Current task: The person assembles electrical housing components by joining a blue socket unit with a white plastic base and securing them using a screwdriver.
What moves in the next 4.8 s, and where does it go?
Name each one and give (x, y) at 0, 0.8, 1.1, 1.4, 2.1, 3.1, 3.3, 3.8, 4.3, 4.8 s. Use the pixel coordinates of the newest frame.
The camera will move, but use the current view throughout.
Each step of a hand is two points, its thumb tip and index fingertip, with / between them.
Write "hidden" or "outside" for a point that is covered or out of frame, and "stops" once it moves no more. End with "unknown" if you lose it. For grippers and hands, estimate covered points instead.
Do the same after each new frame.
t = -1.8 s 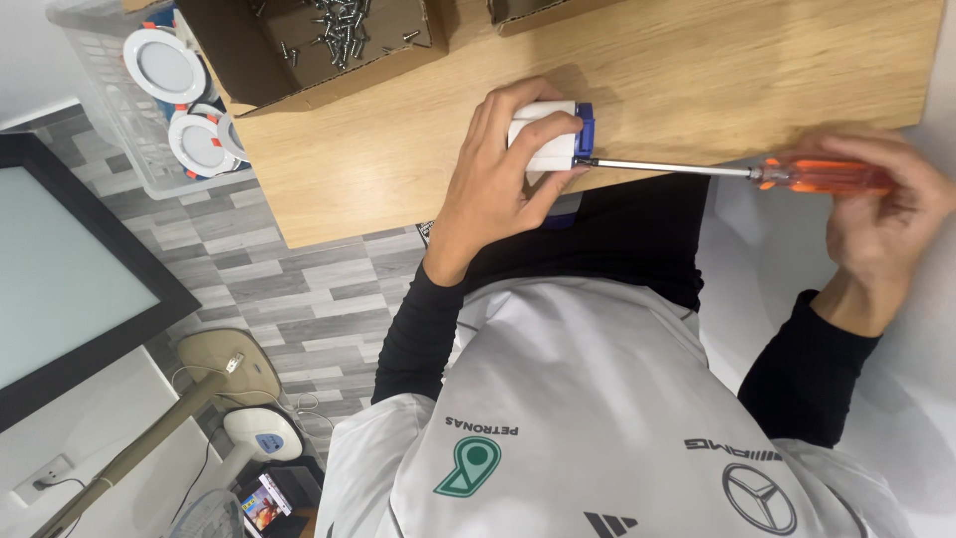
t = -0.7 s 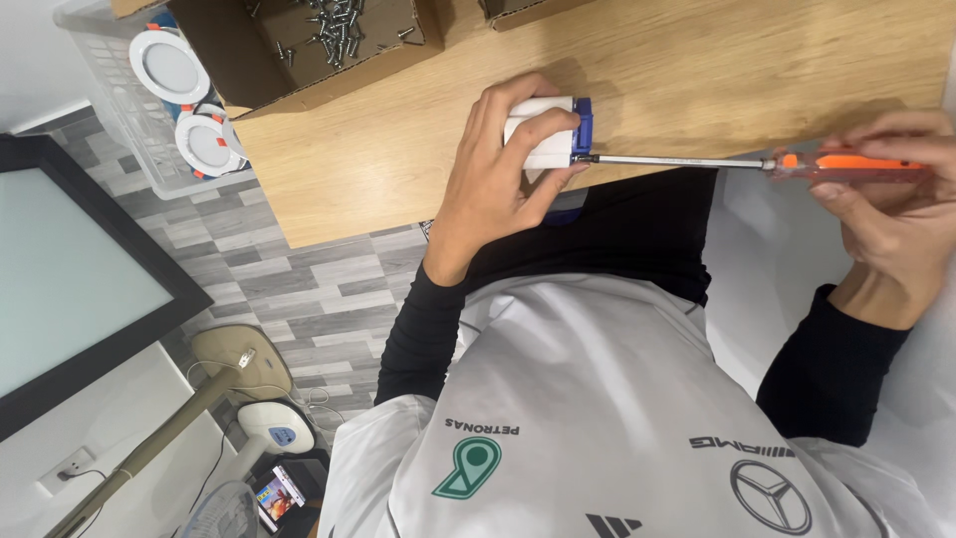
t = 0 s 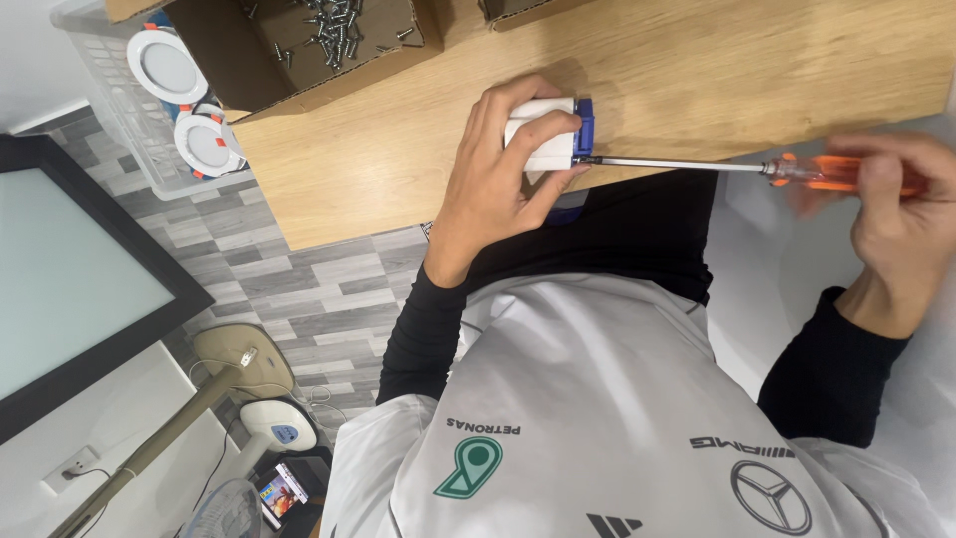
orange-handled screwdriver: (765, 169) (770, 177) (770, 172) (770, 179) (770, 168) (769, 164) (778, 167) (800, 136) (811, 138) (787, 144)
white plastic base: (541, 133) (542, 137) (541, 139) (541, 139) (531, 140) (517, 144) (517, 145) (515, 150) (522, 145) (517, 123)
blue socket unit: (584, 129) (584, 131) (581, 132) (582, 133) (570, 134) (557, 140) (557, 136) (559, 148) (560, 142) (555, 128)
left hand: (586, 157)/(574, 119) (574, 164)/(572, 103) (571, 161)/(570, 102) (572, 160)/(571, 103) (568, 159)/(556, 104) (564, 159)/(548, 117) (567, 164)/(560, 158) (348, 39)/(315, 56) (578, 183)/(528, 93) (553, 145)/(535, 130)
right hand: (865, 155)/(847, 139) (849, 183)/(891, 139) (831, 196)/(881, 145) (841, 185)/(855, 173) (823, 184)/(852, 196) (844, 181)/(858, 177) (864, 188)/(873, 183) (884, 183)/(907, 151) outside/(948, 124) (932, 148)/(924, 130)

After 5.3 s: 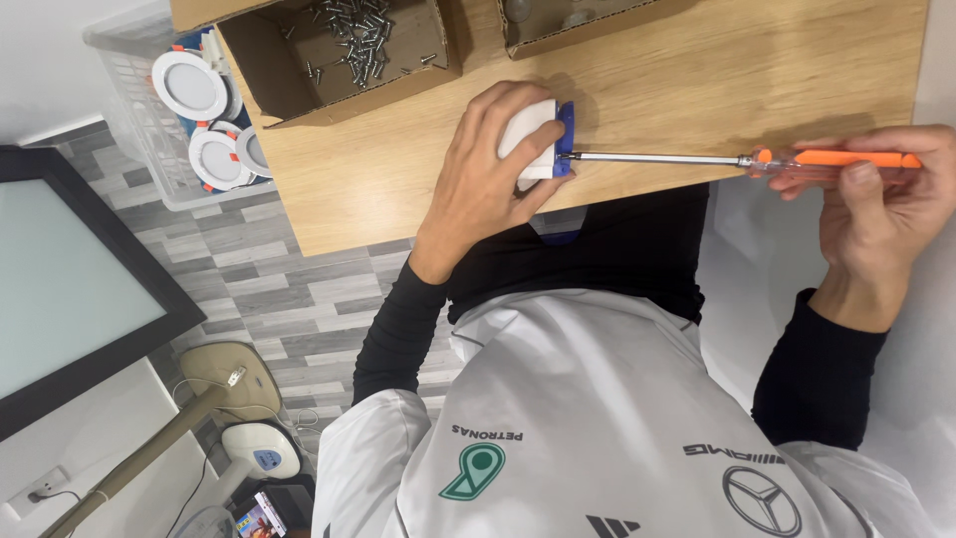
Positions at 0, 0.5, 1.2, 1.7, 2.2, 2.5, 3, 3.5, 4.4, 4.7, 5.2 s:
orange-handled screwdriver: (744, 161) (732, 172) (729, 176) (731, 171) stops
left hand: (575, 164)/(561, 124) (574, 165)/(565, 124) (570, 165)/(563, 124) (570, 164)/(564, 124) (570, 163)/(565, 123) (570, 164)/(564, 122) (570, 164)/(564, 124) (572, 165)/(565, 123) (580, 174)/(565, 120) (564, 168)/(565, 123) (554, 161)/(565, 124)
right hand: (858, 159)/(862, 146) (818, 172)/(812, 161) (802, 166)/(803, 155) (809, 186)/(804, 152) (796, 190)/(831, 161) (815, 152)/(807, 156) (825, 177)/(812, 150) (792, 194)/(832, 167) (818, 160)/(800, 155) (791, 191)/(823, 164) (805, 176)/(811, 158)

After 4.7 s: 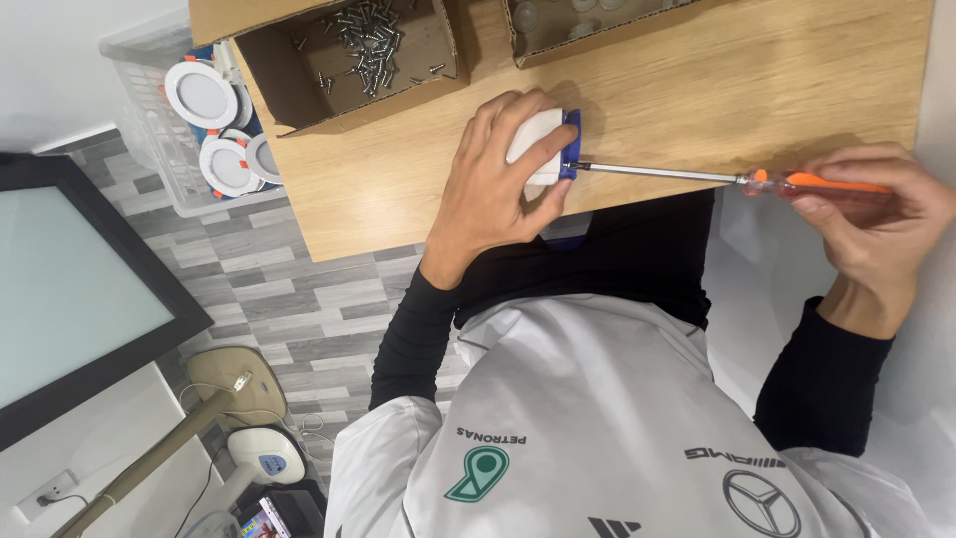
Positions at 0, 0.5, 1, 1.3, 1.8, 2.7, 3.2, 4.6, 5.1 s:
orange-handled screwdriver: (738, 179) (739, 181) (732, 184) (743, 185) (770, 183) (782, 169) (756, 176) (739, 178) (737, 183)
small metal screw: (568, 166) (565, 166) (564, 164) (569, 162) (471, 108) hidden hidden hidden hidden
left hand: (568, 176)/(570, 134) (558, 170)/(569, 134) (559, 168)/(567, 133) (573, 164)/(569, 136) (470, 114)/(456, 108) (588, 169)/(560, 110) (591, 175)/(558, 154) (581, 171)/(585, 151) (581, 169)/(588, 150)
right hand: (793, 198)/(825, 172) (807, 184)/(812, 166) (803, 176)/(792, 168) (804, 201)/(814, 174) (835, 217)/(850, 183) (916, 190)/(900, 165) (873, 204)/(873, 169) (821, 222)/(831, 195) (809, 199)/(826, 174)

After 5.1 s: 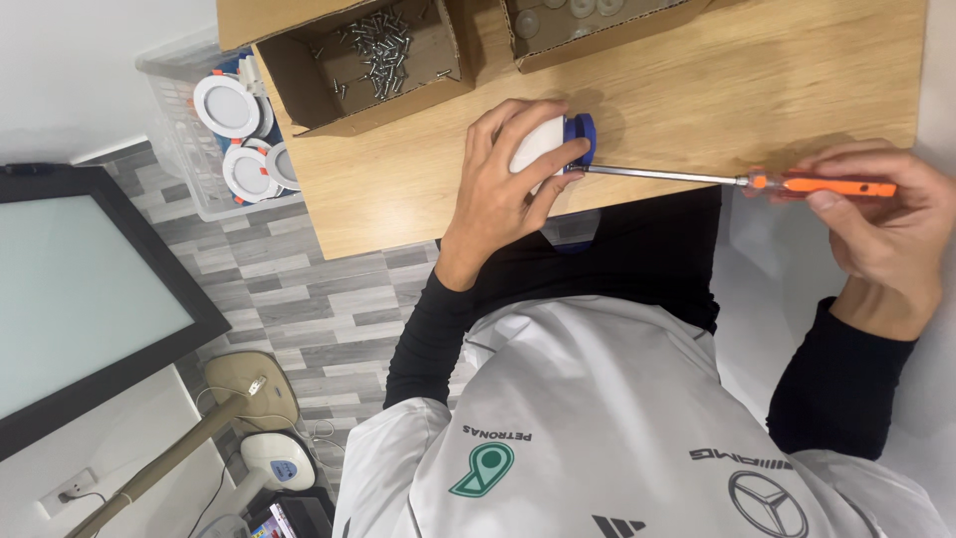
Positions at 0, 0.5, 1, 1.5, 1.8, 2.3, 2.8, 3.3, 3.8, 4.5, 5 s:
orange-handled screwdriver: (738, 181) (736, 181) (742, 179) (743, 179) (738, 180) (738, 177) (739, 173) (743, 173) (744, 177) (756, 176) (783, 153)
left hand: (580, 163)/(586, 145) (579, 164)/(588, 145) (573, 170)/(587, 144) (578, 168)/(589, 145) (570, 163)/(588, 142) (565, 162)/(588, 144) (563, 162)/(589, 144) (564, 162)/(588, 148) (572, 160)/(587, 148) (562, 170)/(560, 163) (413, 86)/(395, 67)
right hand: (810, 195)/(827, 170) (815, 165)/(805, 162) (831, 184)/(816, 157) (796, 201)/(830, 178) (826, 162)/(812, 156) (799, 193)/(815, 155) (794, 188)/(828, 163) (804, 184)/(838, 154) (818, 176)/(818, 167) (846, 186)/(844, 169) (838, 189)/(871, 160)

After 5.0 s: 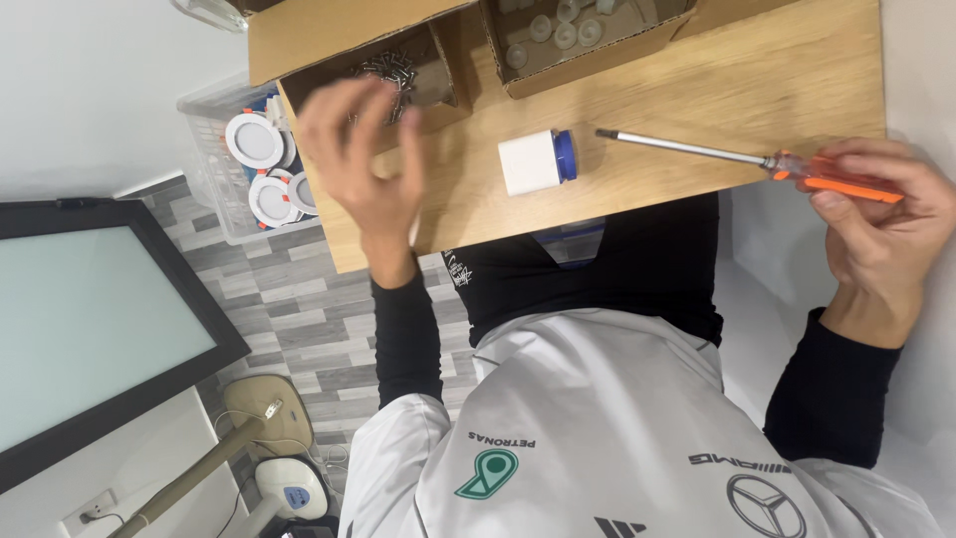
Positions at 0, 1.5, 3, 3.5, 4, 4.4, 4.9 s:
orange-handled screwdriver: (762, 161) (725, 179) (715, 167) (720, 165) (722, 163) (725, 168) (721, 173)
white plastic base: (529, 163) (530, 165) (528, 174) (526, 178) (527, 181) (519, 180) (519, 179)
blue socket unit: (565, 155) (558, 154) (560, 170) (558, 177) (559, 182) (546, 180) (547, 178)
small metal screw: hidden (562, 181) (563, 173) (568, 168) stops
left hand: (412, 107)/(396, 92) (569, 185)/(564, 161) (570, 190)/(570, 165) (570, 195)/(570, 167) (570, 196)/(568, 169) (563, 192)/(560, 174) (562, 190)/(560, 173)
right hand: (815, 192)/(844, 164) (819, 171)/(823, 163) (783, 171)/(788, 146) (779, 178)/(807, 150) (790, 164)/(801, 146) (801, 144)/(784, 156) (802, 147)/(783, 150)

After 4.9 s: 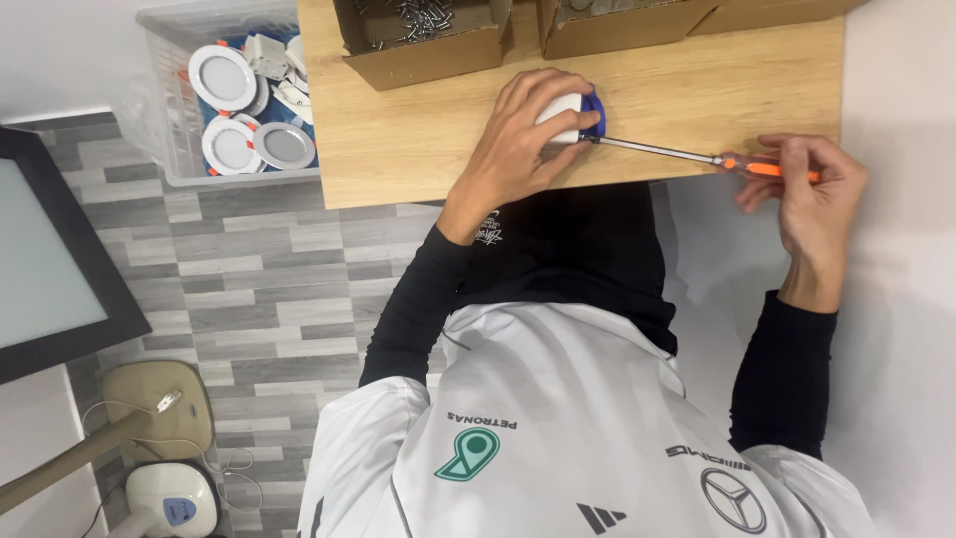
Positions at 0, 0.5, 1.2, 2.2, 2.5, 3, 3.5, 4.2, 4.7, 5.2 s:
orange-handled screwdriver: (714, 160) (720, 146) (718, 149) (716, 162) (724, 164) (747, 156) (726, 126) (689, 103) (728, 85) (728, 85)
white plastic base: (560, 117) (568, 125) (553, 120) (551, 112) (555, 112) (558, 101) (565, 90) (571, 111) (599, 93) (563, 63)
blue socket unit: (593, 115) (596, 121) (580, 116) (581, 109) (587, 111) (587, 105) (597, 89) (596, 105) (649, 79) (650, 106)
small metal screw: (583, 138) (587, 126) (591, 128) (582, 143) (579, 140) (582, 117) hidden hidden hidden hidden
left hand: (590, 141)/(593, 123) (588, 146)/(600, 115) (579, 139)/(585, 121) (574, 137)/(581, 121) (584, 133)/(586, 121) (578, 126)/(573, 112) (488, 15)/(461, 21) (615, 153)/(620, 87) (655, 131)/(666, 62) (662, 148)/(672, 86)
right hand: (787, 139)/(765, 146) (788, 146)/(783, 134) (791, 131)/(778, 139) (780, 161)/(771, 159) (783, 176)/(783, 166) (805, 171)/(806, 160) (776, 139)/(790, 126) (729, 118)/(746, 95) (676, 107)/(683, 72) (670, 106)/(669, 99)

